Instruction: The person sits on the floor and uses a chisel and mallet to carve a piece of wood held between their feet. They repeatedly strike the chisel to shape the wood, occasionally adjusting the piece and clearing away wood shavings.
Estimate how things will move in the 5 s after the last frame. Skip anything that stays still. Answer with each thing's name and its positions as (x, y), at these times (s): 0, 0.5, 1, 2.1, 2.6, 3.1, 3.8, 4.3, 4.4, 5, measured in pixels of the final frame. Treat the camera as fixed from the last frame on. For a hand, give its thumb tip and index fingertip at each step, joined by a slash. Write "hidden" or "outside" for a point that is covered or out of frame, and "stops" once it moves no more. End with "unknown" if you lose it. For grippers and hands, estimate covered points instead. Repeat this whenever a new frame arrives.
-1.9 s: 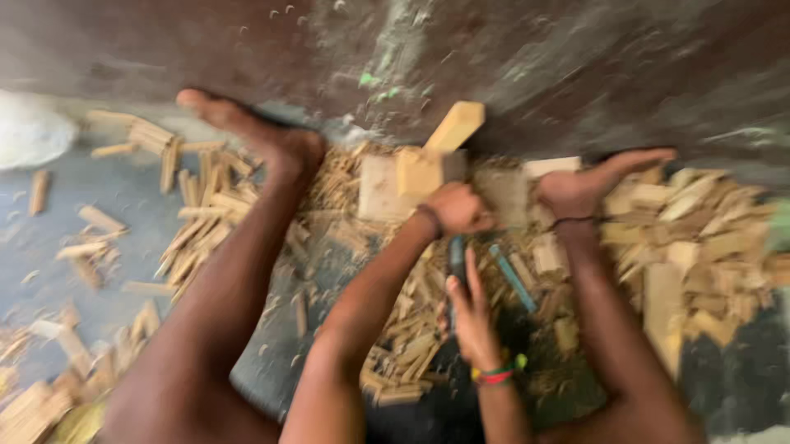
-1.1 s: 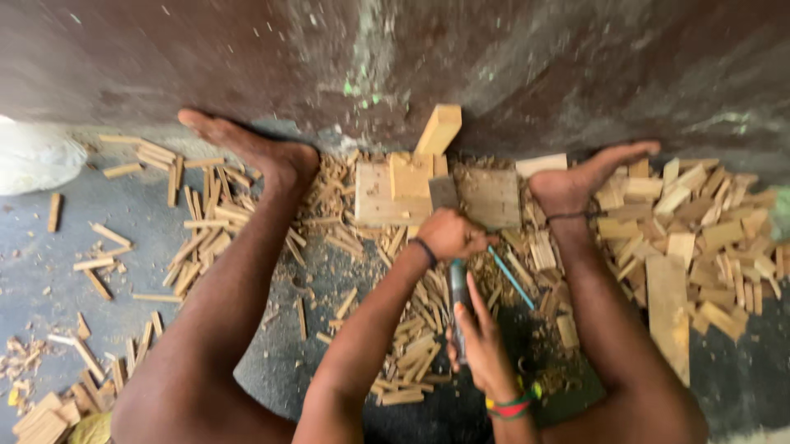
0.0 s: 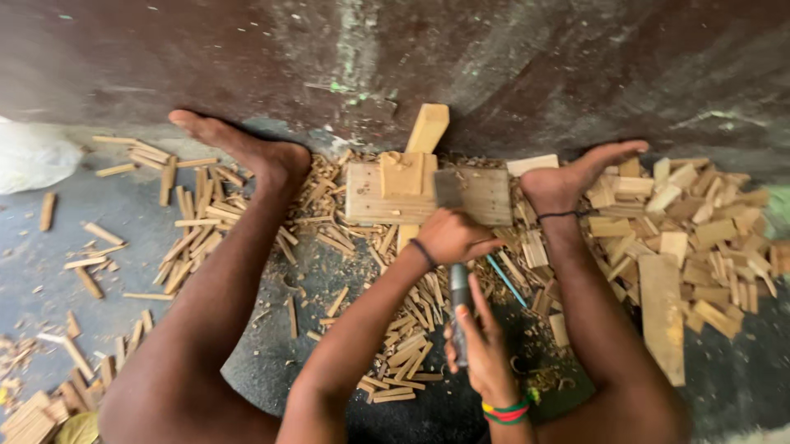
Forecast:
chisel with blue blade and dark handle: (457, 265) (455, 230) (517, 266) (464, 276) (440, 281) (435, 278) (435, 250) (445, 279) (437, 281) (460, 281)
left hand: (501, 247)/(487, 245) (492, 207)/(477, 205) (420, 196)/(418, 177) (468, 243)/(457, 210) (480, 271)/(460, 263) (476, 260)/(457, 257) (476, 224)/(463, 219) (488, 265)/(468, 261) (481, 266)/(459, 265) (422, 213)/(417, 202)
right hand: (461, 311)/(474, 278) (458, 270)/(468, 243) (508, 307)/(521, 282) (467, 329)/(478, 295) (451, 333)/(457, 299) (441, 332)/(455, 298) (439, 284)/(448, 257) (450, 322)/(460, 287) (442, 324)/(455, 290) (460, 334)/(477, 298)

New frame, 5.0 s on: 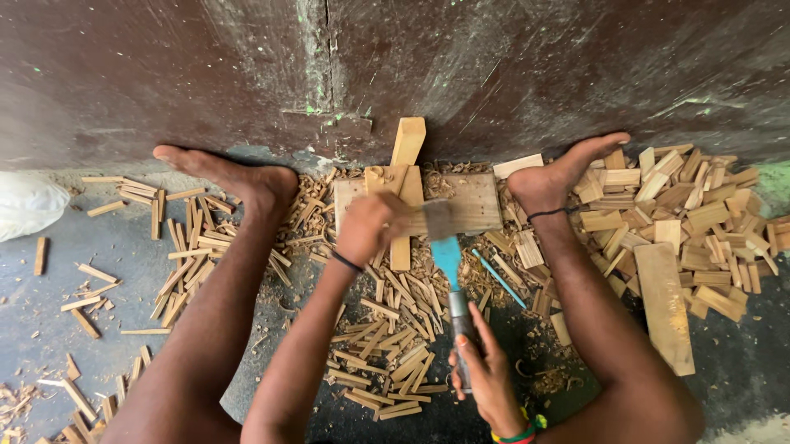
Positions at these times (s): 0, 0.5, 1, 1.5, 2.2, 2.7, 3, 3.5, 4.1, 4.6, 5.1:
chisel with blue blade and dark handle: (454, 287) (475, 281) (470, 282) (455, 289) (439, 280) (430, 246) (511, 258) (493, 293) (526, 295) (513, 291) (500, 291)
thin wooden strip: (402, 181) (402, 181) (402, 181) (402, 181) (402, 181) (402, 181) (402, 181) (405, 182) (375, 182) (396, 199) outside
left hand: (407, 223)/(401, 213) (400, 200)/(389, 191) (421, 215)/(404, 179) (495, 287)/(473, 277) (473, 262)/(466, 258) (471, 210)/(456, 203) (409, 211)/(388, 196) (406, 188)/(393, 185) (392, 185)/(376, 182) (408, 211)/(399, 212) outside
right hand: (458, 343)/(473, 303) (475, 335)/(491, 302) (470, 337)/(485, 302) (464, 343)/(475, 308) (447, 328)/(458, 297) (432, 278)/(444, 249) (498, 316)/(519, 283) (484, 351)/(506, 317) (508, 342)/(530, 318) (498, 344)/(520, 315) (492, 335)/(508, 304)

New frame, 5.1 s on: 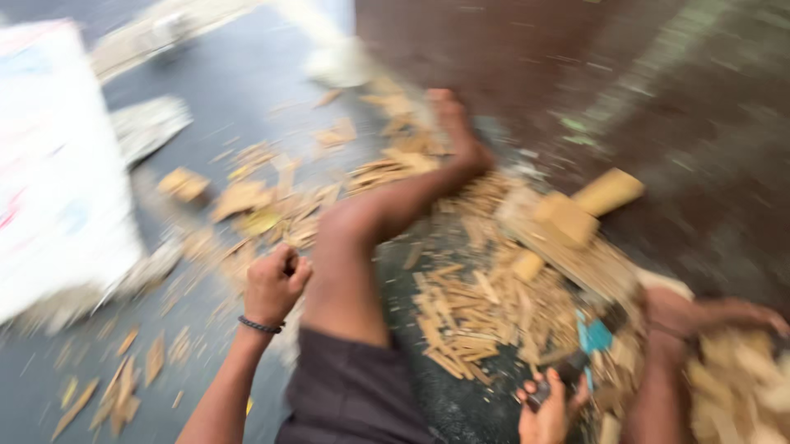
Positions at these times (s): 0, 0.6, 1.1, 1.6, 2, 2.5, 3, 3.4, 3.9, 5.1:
chisel with blue blade and dark handle: (585, 350) (582, 344) (574, 359) (578, 359) (571, 351) (557, 350) (553, 345) (548, 343) (551, 338) (552, 334)
thin wooden strip: (391, 294) (154, 398) (119, 391) hidden hidden hidden hidden hidden hidden hidden
left hand: (304, 259)/(294, 262) (175, 399)/(165, 403) (315, 309)/(296, 313) (426, 320)/(412, 314) (456, 286)/(455, 271) (472, 316)/(483, 298) (467, 248)/(478, 244) (460, 234)/(469, 221) (453, 242)/(452, 233) (354, 152)/(349, 145)
right hand: (552, 374)/(580, 367) (552, 345)/(580, 335) (557, 356)/(587, 352) (542, 385)/(571, 383) (531, 372)/(563, 372) (506, 361)/(522, 363) (499, 357)/(515, 358) (497, 354)/(508, 361) (500, 349)/(508, 357) (508, 351)/(514, 355)

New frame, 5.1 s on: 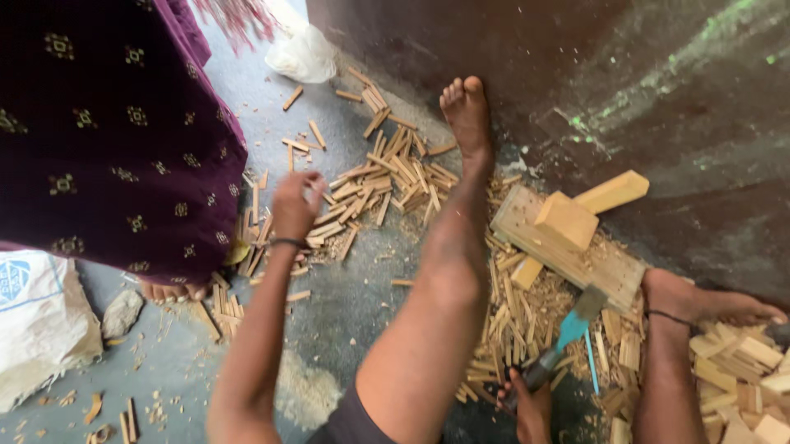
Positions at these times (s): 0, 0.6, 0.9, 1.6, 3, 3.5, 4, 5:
chisel with blue blade and dark handle: (558, 348) (561, 345) (562, 346) (573, 337) (561, 351) (557, 346) (565, 342) (571, 347)
left hand: (325, 181)/(318, 173) (344, 173)/(337, 157) (366, 220)/(359, 198) (385, 247)/(374, 224) (383, 248)/(372, 227) (382, 245)/(374, 227) (371, 225)/(366, 215) (357, 209)/(347, 211)
right hand: (513, 370)/(520, 372) (777, 308)/(767, 311) (774, 305)/(760, 303) outside/(785, 325) outside/(788, 337) outside/(782, 328) outside/(778, 312) outside/(789, 316)

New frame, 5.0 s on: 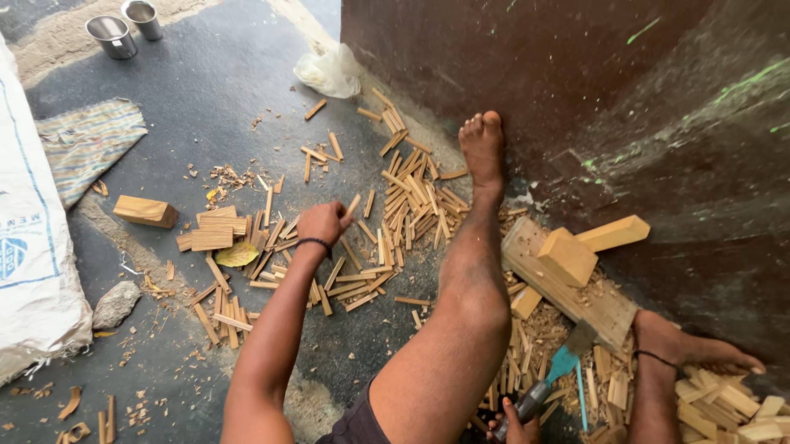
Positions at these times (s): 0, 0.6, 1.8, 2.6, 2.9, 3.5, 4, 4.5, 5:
chisel with blue blade and dark handle: (548, 380) (549, 375) (575, 410) (564, 400) (563, 402) (557, 400) (566, 409) (558, 401) (562, 399)
thin wooden strip: (352, 207) (371, 202) (597, 269) (609, 270) stops
square wooden block: (568, 257) (568, 257) (568, 257) (585, 276) (582, 270) (581, 270) (598, 268) (592, 271) (607, 266)
left hand: (355, 216)/(344, 216) (377, 217)/(363, 215) (577, 281)/(557, 270) (614, 265)/(585, 256) (560, 283)/(571, 258) (566, 289)/(569, 266) (573, 320)/(574, 286) (563, 304)/(580, 255) (553, 285)/(550, 243)
right hand: (764, 368)/(755, 372) (546, 363)/(552, 370) (535, 427)/(532, 423) (526, 423)/(524, 425) (523, 425)/(524, 424) (517, 421)/(517, 422) (524, 437)/(532, 431) (528, 433)/(558, 430) (524, 424)/(558, 423)

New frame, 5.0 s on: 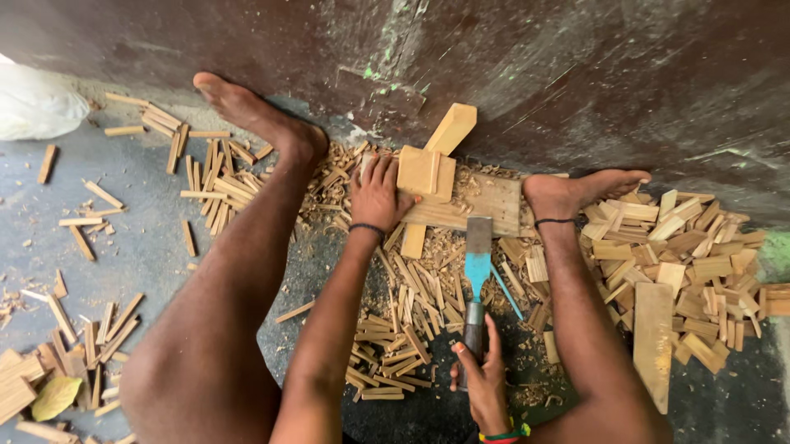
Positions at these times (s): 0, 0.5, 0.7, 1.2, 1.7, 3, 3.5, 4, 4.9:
chisel with blue blade and dark handle: (476, 297) (472, 295) (472, 296) (474, 293) (471, 297) (458, 297) (451, 288) (448, 286) (458, 293)
left hand: (416, 197)/(389, 158) (421, 202)/(388, 156) (427, 201)/(385, 153) (449, 179)/(460, 191) (452, 204)/(431, 157) (507, 300)/(499, 274) (495, 280)/(465, 277) (491, 271)/(466, 269) (508, 285)/(487, 275)
right hand: (454, 347)/(485, 318) (451, 345)/(480, 314) (453, 344)/(483, 315) (450, 340)/(483, 312) (452, 347)/(480, 317) (459, 343)/(474, 308) (455, 332)/(466, 299) (456, 328)/(465, 297) (461, 337)/(475, 305)

